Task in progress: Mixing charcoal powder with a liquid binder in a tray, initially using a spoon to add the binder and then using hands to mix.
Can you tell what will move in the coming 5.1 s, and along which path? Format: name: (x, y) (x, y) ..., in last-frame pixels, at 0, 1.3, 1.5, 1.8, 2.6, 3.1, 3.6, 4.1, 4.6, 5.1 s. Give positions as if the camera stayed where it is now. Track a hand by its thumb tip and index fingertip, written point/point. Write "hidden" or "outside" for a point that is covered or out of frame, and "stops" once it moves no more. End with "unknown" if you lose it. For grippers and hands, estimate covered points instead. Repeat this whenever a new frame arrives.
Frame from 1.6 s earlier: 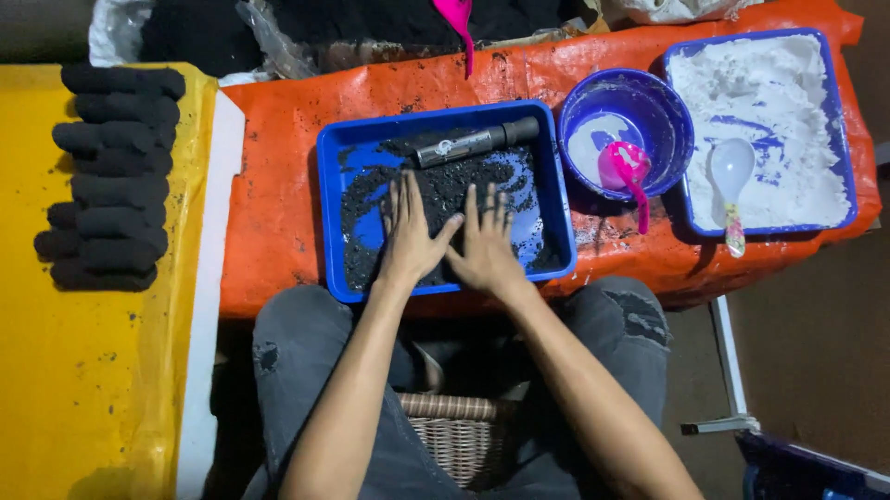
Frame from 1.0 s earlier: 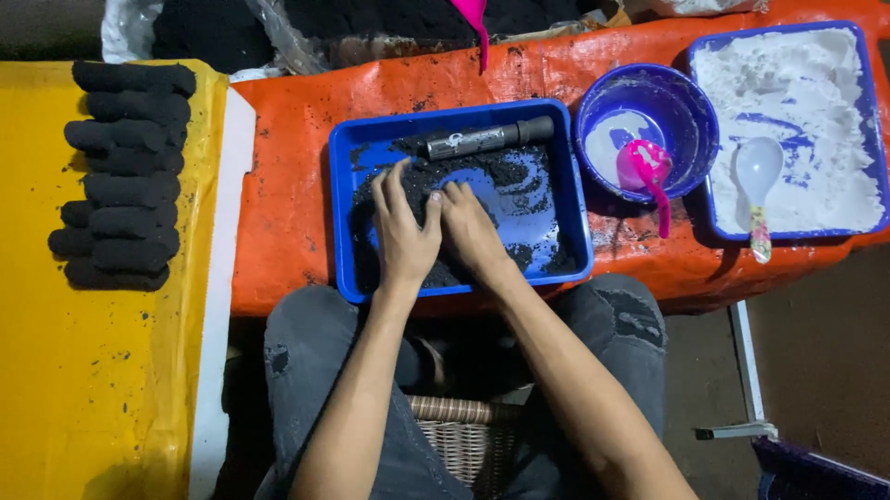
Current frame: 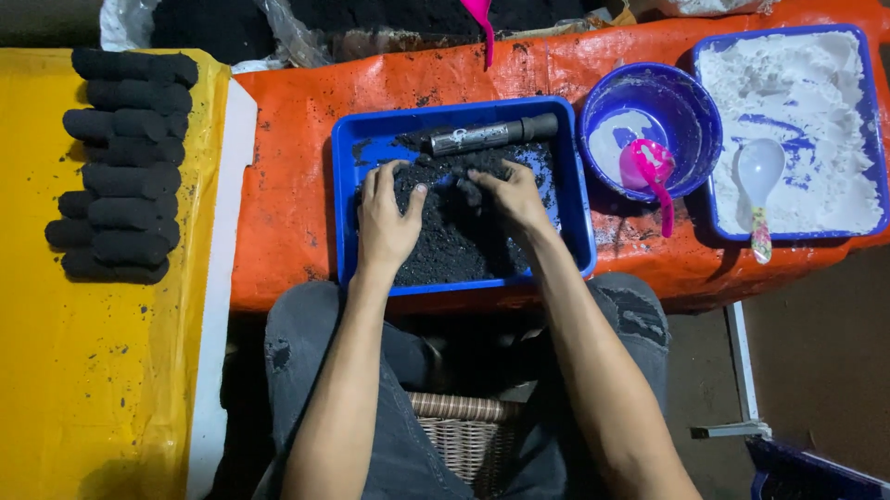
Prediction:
black charcoal mixture: (455, 219) (482, 216) (484, 217) (477, 213) (460, 212) (452, 218) (461, 218) (446, 216) (451, 221) (458, 222)
left hand: (420, 187)/(406, 161) (458, 237)/(485, 217) (459, 225)/(463, 224) (484, 205)/(461, 211) (431, 240)/(412, 254) (423, 218)/(417, 210) (432, 206)/(422, 202) (428, 202)/(417, 188) (423, 198)/(414, 189) (429, 204)/(422, 190)
right hand: (469, 172)/(475, 173) (504, 177)/(511, 170) (503, 178)/(514, 164) (512, 203)/(532, 175) (440, 256)/(451, 252) (461, 208)/(462, 205) (508, 179)/(524, 148) (453, 222)/(436, 194) (488, 189)/(488, 195) (505, 183)/(503, 181)

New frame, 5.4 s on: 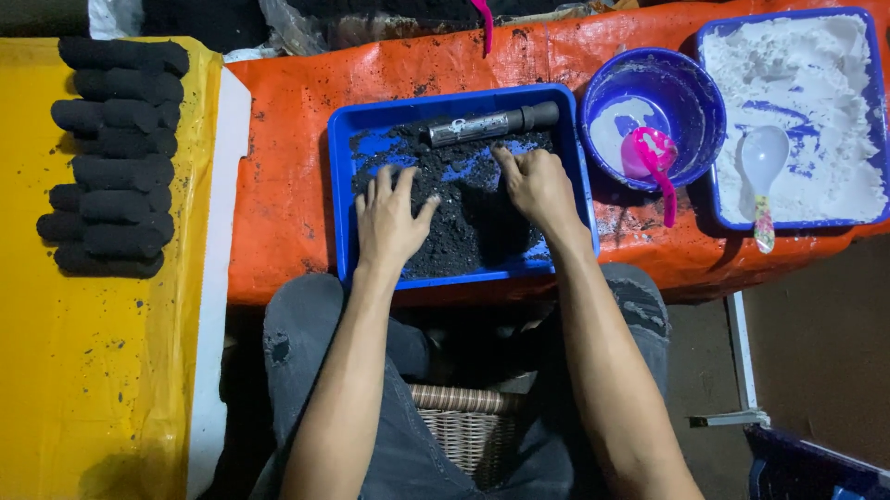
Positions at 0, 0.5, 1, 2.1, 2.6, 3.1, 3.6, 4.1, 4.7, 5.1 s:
left hand: (434, 201)/(417, 173) (447, 206)/(444, 199) (440, 188)/(443, 187) (435, 208)/(428, 206) (438, 220)/(438, 208) (453, 198)/(448, 212) (415, 196)/(410, 197) (400, 197)/(383, 184) (430, 242)/(422, 218) (432, 202)/(425, 185)
right hand: (504, 155)/(516, 194) (497, 172)/(503, 165) (476, 219)/(470, 193) (452, 196)/(455, 200) (501, 175)/(509, 152) (504, 173)/(515, 149) (486, 224)/(523, 226) (459, 194)/(471, 202) (467, 260)/(477, 246) (454, 204)/(461, 210)

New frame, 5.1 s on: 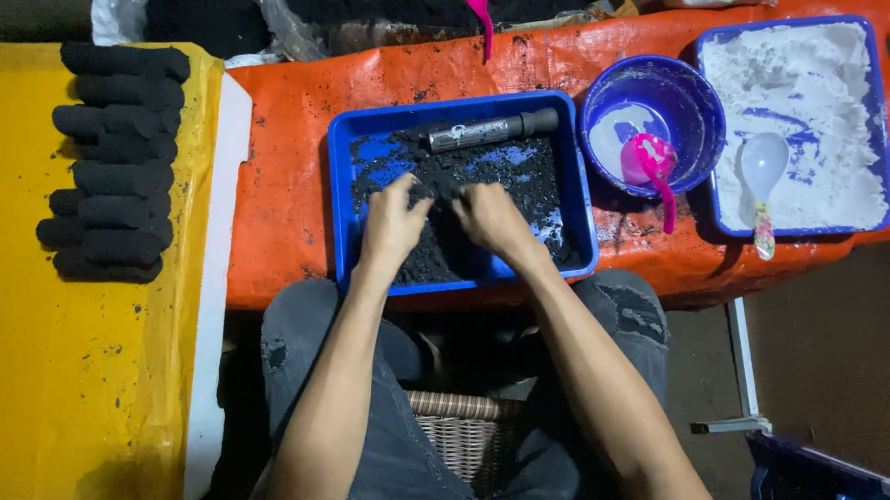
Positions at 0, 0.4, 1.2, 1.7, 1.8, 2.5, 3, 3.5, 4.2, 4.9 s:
left hand: (433, 205)/(426, 188) (417, 196)/(417, 189) (409, 190)/(400, 211) (414, 218)/(411, 199) (417, 213)/(411, 195) (423, 196)/(415, 182) (441, 208)/(434, 172) (430, 210)/(432, 186) (435, 186)/(423, 184) (432, 186)/(413, 178)
right hand: (455, 207)/(462, 213) (490, 180)/(507, 167) (498, 173)/(501, 162) (465, 195)/(462, 187) (468, 191)/(468, 186) (470, 166)/(479, 168) (483, 187)/(481, 160) (466, 212)/(458, 200) (472, 206)/(473, 207) (481, 161)/(489, 180)

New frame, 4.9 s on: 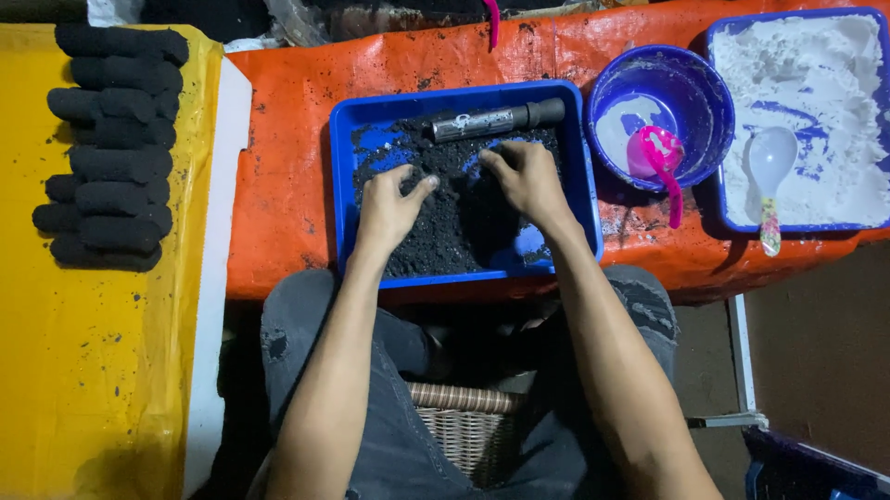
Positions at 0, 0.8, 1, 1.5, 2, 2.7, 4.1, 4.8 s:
left hand: (434, 180)/(414, 171) (419, 203)/(405, 185) (407, 204)/(392, 183) (413, 229)/(409, 201) (415, 250)/(406, 213) (426, 190)/(416, 205) (435, 248)/(423, 250) (424, 199)/(431, 178)
right hand: (484, 155)/(492, 174) (471, 212)/(479, 219) (465, 178)/(492, 210) (451, 229)/(444, 204) (444, 225)/(443, 193) (443, 262)/(440, 231) (463, 197)/(461, 179) (459, 203)/(459, 182)

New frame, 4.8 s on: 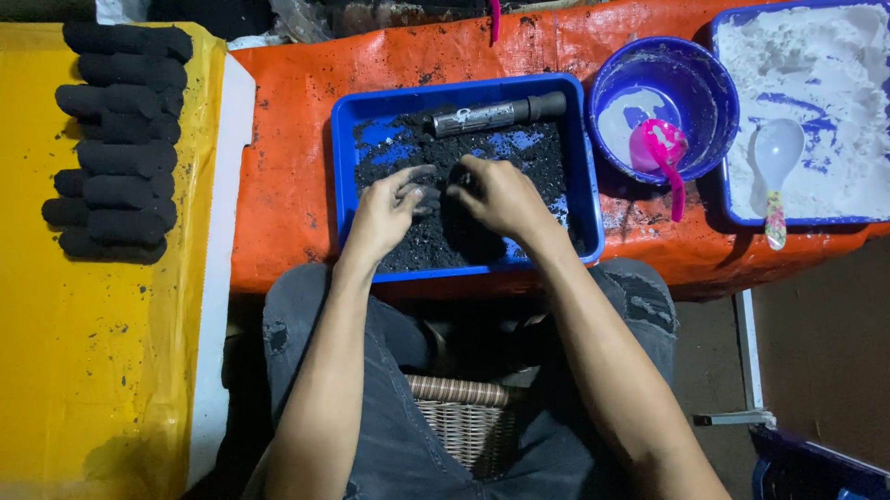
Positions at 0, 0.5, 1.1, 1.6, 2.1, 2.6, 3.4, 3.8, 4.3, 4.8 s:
left hand: (422, 192)/(430, 171) (414, 173)/(406, 190) (406, 189)/(413, 168) (428, 198)/(419, 169) (433, 235)/(431, 175) (411, 189)/(412, 170) (415, 188)/(408, 163) (410, 223)/(402, 193) (424, 193)/(428, 175) (443, 170)/(427, 208)
right hand: (457, 196)/(458, 175) (454, 205)/(438, 191) (478, 166)/(476, 140) (489, 167)/(501, 180) (465, 238)/(465, 172) (466, 210)/(464, 171) (446, 226)/(428, 177) (497, 220)/(496, 183) (502, 214)/(499, 187) (467, 180)/(480, 204)

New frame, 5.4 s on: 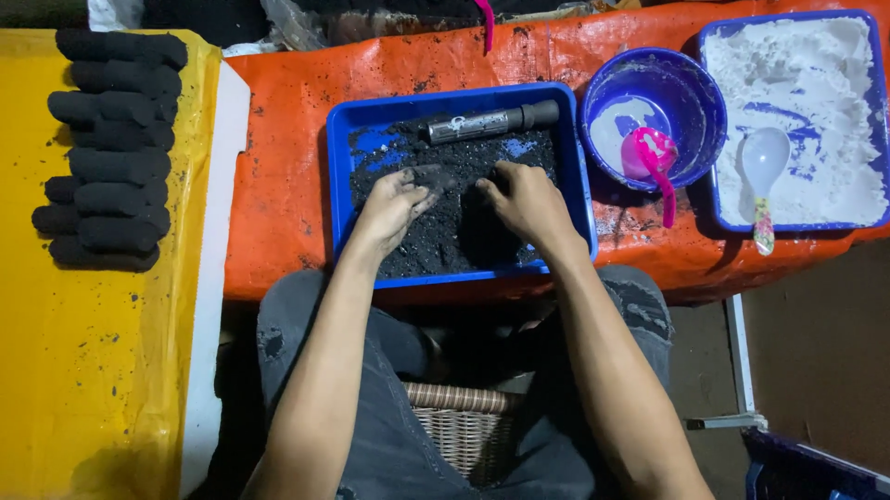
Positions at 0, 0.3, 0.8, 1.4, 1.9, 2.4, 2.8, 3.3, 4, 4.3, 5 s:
left hand: (435, 189)/(419, 168) (426, 180)/(428, 181) (430, 181)/(416, 219) (405, 271)/(379, 232) (398, 280)/(394, 254) (440, 186)/(428, 165) (434, 176)/(432, 166) (494, 272)/(476, 242) (498, 286)/(487, 257) (446, 225)/(418, 166) (421, 218)/(404, 187)
right hand: (482, 189)/(493, 175) (480, 192)/(486, 180) (507, 241)/(521, 238) (472, 254)/(500, 250) (444, 258)/(449, 244) (446, 208)/(450, 187) (456, 189)/(460, 180) (482, 173)/(483, 176) (487, 180)/(483, 181) (494, 181)/(484, 148) (470, 214)/(474, 181)

